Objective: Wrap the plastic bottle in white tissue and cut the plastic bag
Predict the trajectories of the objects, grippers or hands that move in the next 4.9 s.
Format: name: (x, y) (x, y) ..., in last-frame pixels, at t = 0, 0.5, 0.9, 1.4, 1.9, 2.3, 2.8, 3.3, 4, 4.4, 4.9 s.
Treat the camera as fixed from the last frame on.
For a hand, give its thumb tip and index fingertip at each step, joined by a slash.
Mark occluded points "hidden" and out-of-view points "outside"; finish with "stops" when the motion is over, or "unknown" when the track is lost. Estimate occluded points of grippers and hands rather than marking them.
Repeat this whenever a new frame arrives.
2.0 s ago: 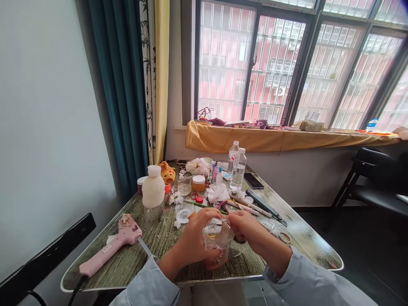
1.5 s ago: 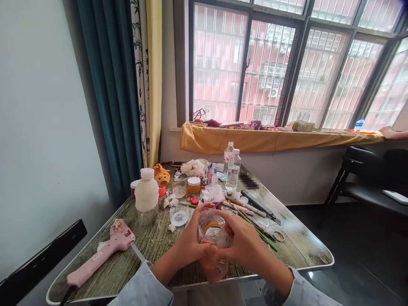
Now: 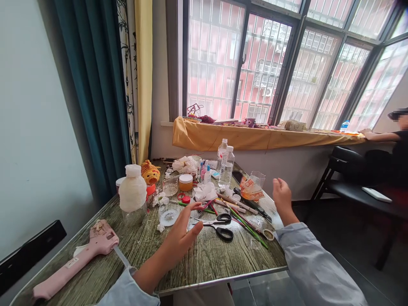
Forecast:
small clear plastic strip: hidden (203, 216) (208, 223) (209, 222) (188, 226) (192, 230) (190, 231) (190, 233) (187, 236) (188, 237) (185, 250)
left hand: (200, 221)/(201, 205) (203, 218)/(206, 230) (206, 223)/(203, 235) (203, 227)/(205, 222) (110, 208)/(113, 207) (115, 204)/(118, 205) (116, 205)/(120, 205) (113, 206)/(118, 205) (115, 207)/(120, 206) (113, 207)/(117, 207) (175, 256)/(179, 266)
right hand: (272, 177)/(276, 179) (204, 205)/(196, 207) (213, 209)/(208, 213) (217, 211)/(219, 218) (190, 219)/(192, 225) (194, 228)/(196, 230) (192, 230)/(195, 232) (191, 231)/(194, 234) (190, 236)/(192, 239) (189, 239)/(191, 241) (190, 234)/(191, 235)

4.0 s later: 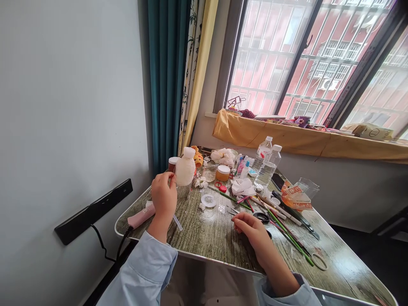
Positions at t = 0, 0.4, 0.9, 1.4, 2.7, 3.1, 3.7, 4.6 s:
small clear plastic strip: (229, 218) (230, 219) (227, 230) stops
left hand: (173, 177)/(176, 177) (172, 176)/(174, 177) (220, 231)/(224, 241) (224, 231)/(222, 236) (225, 234)/(224, 236) (226, 235)/(223, 237) (228, 231)/(225, 235) (225, 232)/(223, 237)
right hand: (233, 219)/(232, 223) (232, 221)/(232, 224) (234, 217)/(232, 219) (232, 228)/(227, 226) (229, 225)/(229, 236) (229, 227)/(229, 238) (228, 227)/(229, 236) (230, 229)/(229, 234)

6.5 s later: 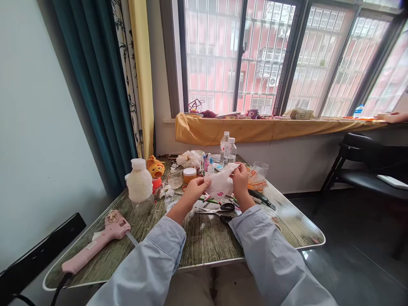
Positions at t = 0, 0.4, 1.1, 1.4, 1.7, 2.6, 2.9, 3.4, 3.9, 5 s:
white tissue with pink marks: (221, 183) (209, 191) (209, 189) (209, 190) (209, 190) (209, 191) (209, 191) (209, 193) (209, 195) (208, 196)
left hand: (212, 180)/(211, 183) (203, 177)/(201, 174) (207, 178)/(207, 177) (206, 178)/(207, 176) (206, 179)/(207, 176) (205, 179)/(206, 176) (205, 179)/(207, 176) (205, 178)/(206, 176) (205, 179)/(206, 176) (206, 177)/(206, 180)
right hand: (234, 162)/(233, 164) (210, 174)/(209, 182) (211, 176)/(209, 177) (210, 175)/(209, 177) (209, 176)/(208, 178) (211, 177)/(209, 179) (211, 177)/(209, 179) (210, 178)/(208, 180) stops

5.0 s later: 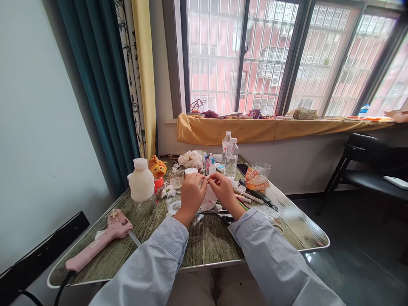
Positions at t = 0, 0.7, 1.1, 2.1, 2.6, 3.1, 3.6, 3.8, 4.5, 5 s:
small clear plastic strip: hidden (195, 239) (195, 239) (195, 239) (195, 239) (195, 239) (195, 240) (195, 240) (195, 241) (205, 265)
white tissue with pink marks: (209, 196) (216, 188) (213, 188) (215, 176) (231, 180) (235, 188) (235, 199) (235, 209) stops
white tissue sheet with ragged edge: hidden hidden hidden hidden (182, 170) (169, 176) (193, 241) (185, 244) (225, 292) (206, 290)
left hand: (207, 178)/(207, 180) (191, 167)/(195, 171) (209, 178)/(210, 181) (182, 165)/(186, 166) (158, 165)/(162, 164) (153, 163)/(159, 165) (190, 208)/(183, 226) (182, 217)/(175, 239) (190, 244)/(189, 243) (203, 257)/(205, 252)
right hand: (209, 179)/(208, 181) (227, 167)/(225, 172) (220, 172)/(222, 176) (255, 164)/(248, 165) (259, 165)/(257, 165) (248, 167)/(248, 168) (224, 171)/(219, 165) (193, 228)/(186, 210) (222, 267)/(238, 277) (211, 255)/(225, 262)

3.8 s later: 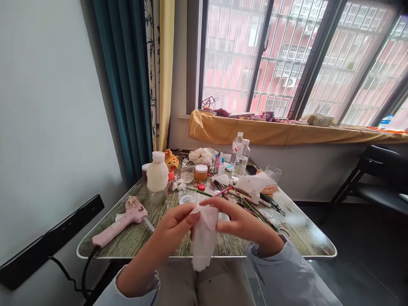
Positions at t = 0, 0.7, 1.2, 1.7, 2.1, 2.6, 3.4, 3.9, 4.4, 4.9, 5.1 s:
small clear plastic strip: (205, 233) (205, 234) (216, 257) (214, 258) (213, 258) (204, 259) hidden hidden hidden hidden hidden
white tissue sheet with ragged edge: (204, 235) (236, 283) (218, 279) (224, 271) (220, 272) (206, 268) (207, 236) (203, 226) (198, 226) (191, 218) (192, 221)
green paintbrush: (208, 195) (208, 195) (208, 195) (208, 195) (208, 195) (208, 195) (208, 195) (206, 188) (215, 167) (203, 191) (197, 200)
left hand: (203, 211)/(194, 230) (200, 236)/(200, 235) (217, 249)/(218, 245) (210, 236)/(215, 241) (201, 237)/(202, 236) (197, 248)/(195, 256) (197, 228)/(198, 231) (193, 217)/(192, 224) (189, 214)/(186, 228) (186, 211)/(184, 223) (185, 211)/(183, 219)
right hand: (212, 222)/(203, 204) (234, 261)/(247, 272) (224, 248)/(236, 256) (227, 244)/(245, 248) (225, 252)/(241, 256) (210, 250)/(224, 255) (210, 191)/(212, 194) (208, 188)/(208, 190) (217, 168)/(211, 167) (192, 198)/(196, 191) (189, 208)/(187, 202)

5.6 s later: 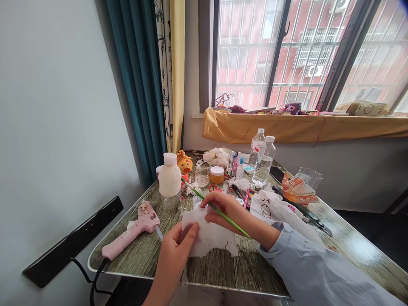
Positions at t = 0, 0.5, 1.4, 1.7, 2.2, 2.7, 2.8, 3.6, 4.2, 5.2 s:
white tissue sheet with ragged edge: (210, 234) (216, 239) (212, 233) (211, 232) (210, 231) (209, 231) (209, 231) (209, 232) (208, 233) (211, 236)
green paintbrush: (215, 208) (237, 187) (262, 190) (248, 203) (247, 205) (250, 203) (251, 202) (249, 201) (247, 196) (249, 196)
left hand: (197, 223)/(198, 227) (202, 229)/(200, 240) (199, 225)/(196, 238) (199, 223)/(197, 237) (198, 223)/(196, 237) (197, 224)/(197, 235) (197, 224)/(197, 235) (198, 223)/(196, 235) (197, 224)/(197, 233) (200, 227)/(198, 240)
right hand: (205, 219)/(202, 209) (224, 181)/(220, 193) (253, 179)/(248, 193) (243, 194)/(243, 207) (243, 196)/(243, 208) (247, 195)/(247, 204) (249, 193)/(249, 203) (247, 187)/(247, 201) (252, 181)/(249, 195) (255, 178)/(253, 192)

